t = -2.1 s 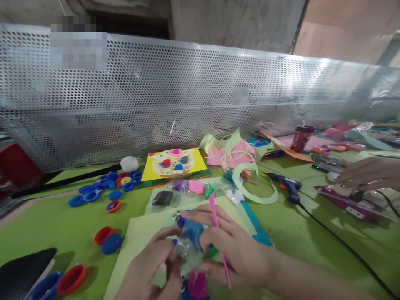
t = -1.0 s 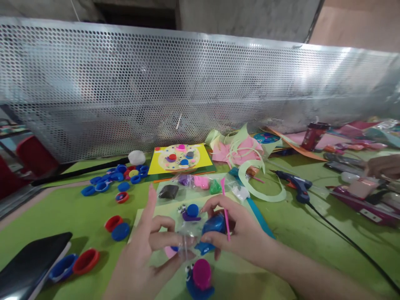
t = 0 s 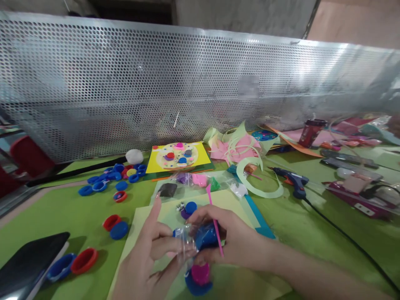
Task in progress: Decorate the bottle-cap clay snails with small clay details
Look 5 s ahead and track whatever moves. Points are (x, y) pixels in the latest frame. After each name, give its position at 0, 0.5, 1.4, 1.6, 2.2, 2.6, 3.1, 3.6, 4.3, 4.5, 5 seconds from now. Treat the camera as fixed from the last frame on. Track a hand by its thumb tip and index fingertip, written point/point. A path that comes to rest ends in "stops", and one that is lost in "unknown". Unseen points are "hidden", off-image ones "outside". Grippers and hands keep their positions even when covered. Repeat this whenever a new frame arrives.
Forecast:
pink sculpting tool: (216, 222) (219, 213) (237, 189) (238, 187) (232, 187) (231, 192) (231, 193) (230, 193) (231, 202) (235, 207) (230, 218)
bag of blue clay: (200, 238) (202, 230) (231, 198) (231, 202) stops
left hand: (183, 246)/(159, 196) (171, 211)/(153, 186) (173, 216)/(153, 186) (176, 219)/(153, 187) (177, 221)/(155, 190) (174, 214)/(157, 192) (168, 210)/(159, 188) (175, 217)/(154, 187) (186, 227)/(156, 191) (181, 220)/(160, 191) (184, 233)/(169, 198)
right hand: (195, 272)/(190, 229) (194, 252)/(197, 216) (224, 198)/(226, 189) (224, 194)/(228, 184) (220, 193)/(217, 190) (217, 195)/(215, 195) (217, 198)/(213, 198) (216, 198)/(213, 198) (216, 200)/(208, 196) (229, 198)/(212, 196) (222, 223)/(218, 217)

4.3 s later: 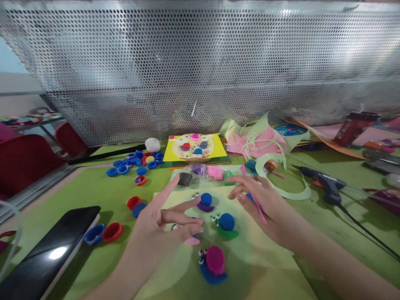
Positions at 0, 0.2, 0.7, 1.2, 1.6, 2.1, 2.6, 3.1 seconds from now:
pink sculpting tool: (254, 197) (262, 204) (260, 216) (256, 213) (257, 218) (261, 223) (260, 225) (258, 222)
left hand: (205, 216)/(174, 178) (199, 209)/(177, 178) (203, 222)/(186, 186) (205, 223)/(196, 184) (211, 238)/(200, 192) (212, 241)/(202, 196) (212, 240)/(202, 198) (215, 242)/(203, 199)
right hand: (236, 193)/(227, 188) (256, 193)/(233, 189) (248, 219)/(244, 212) (242, 220)/(241, 221) (237, 228)/(241, 229) (232, 230)/(243, 242) (230, 231)/(237, 239) (231, 229)/(238, 238)

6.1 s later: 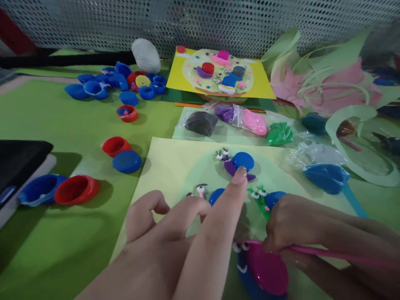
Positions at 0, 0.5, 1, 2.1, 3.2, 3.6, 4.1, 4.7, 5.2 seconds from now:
pink sculpting tool: (316, 252) (322, 251) outside hidden hidden hidden outside (392, 157) outside
bag of blue clay: (324, 176) (324, 176) (324, 176) (256, 219) (262, 257) (312, 207) (337, 164) (337, 169) (361, 187)
right hand: (282, 237)/(283, 265) (274, 245)/(271, 261) (368, 163)/(335, 166) unknown

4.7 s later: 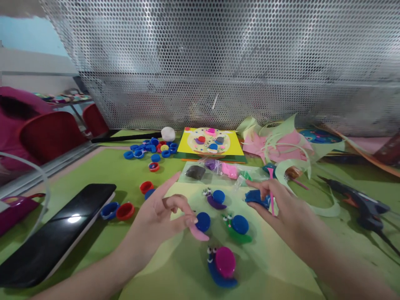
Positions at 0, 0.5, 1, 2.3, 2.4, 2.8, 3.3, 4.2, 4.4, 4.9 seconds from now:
pink sculpting tool: (272, 191) (281, 204) (282, 230) (260, 233) (260, 235) (258, 239) (259, 243) (257, 238) stops
bag of blue clay: (256, 197) (261, 205) stops
left hand: (197, 213)/(172, 172) (192, 195)/(182, 171) (193, 206)/(179, 182) (207, 226)/(204, 196) (207, 233)/(205, 199) (207, 240)/(199, 193) (207, 252)/(202, 195) (206, 245)/(193, 189) (205, 236)/(196, 191) (211, 245)/(197, 194)
right hand: (253, 200)/(263, 202) (260, 192)/(255, 194) (258, 220)/(247, 207) (253, 233)/(247, 243) (249, 234)/(244, 245) (246, 242)/(241, 249) (244, 244)/(238, 254) (243, 239)/(239, 252) (245, 235)/(238, 244) (247, 243)/(238, 245)

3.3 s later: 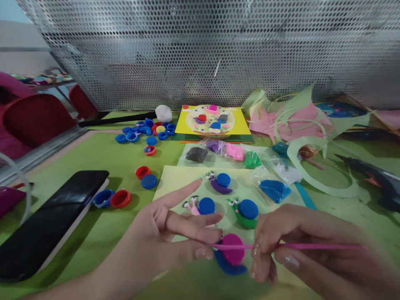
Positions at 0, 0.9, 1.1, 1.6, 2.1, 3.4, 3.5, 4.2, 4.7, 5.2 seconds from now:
pink sculpting tool: (289, 247) (284, 239) (284, 237) (287, 241) (287, 245) (280, 242) (279, 240) (278, 239) (272, 241) (270, 241)
left hand: (213, 251)/(205, 180) (211, 242)/(193, 174) (210, 229)/(197, 175) (218, 242)/(199, 179) (222, 247)/(198, 179) (223, 277)/(205, 184) (227, 270)/(206, 184) (225, 270)/(209, 190) (228, 277)/(209, 185) (226, 296)/(215, 192)
right hand: (265, 246)/(258, 261) (262, 238)/(258, 256) (265, 233)/(256, 246) (269, 245)/(258, 249) (269, 253)/(262, 265) (269, 253)/(262, 261) (269, 248)/(264, 259) (269, 244)/(266, 259) (264, 242)/(263, 257) (264, 237)/(262, 255)

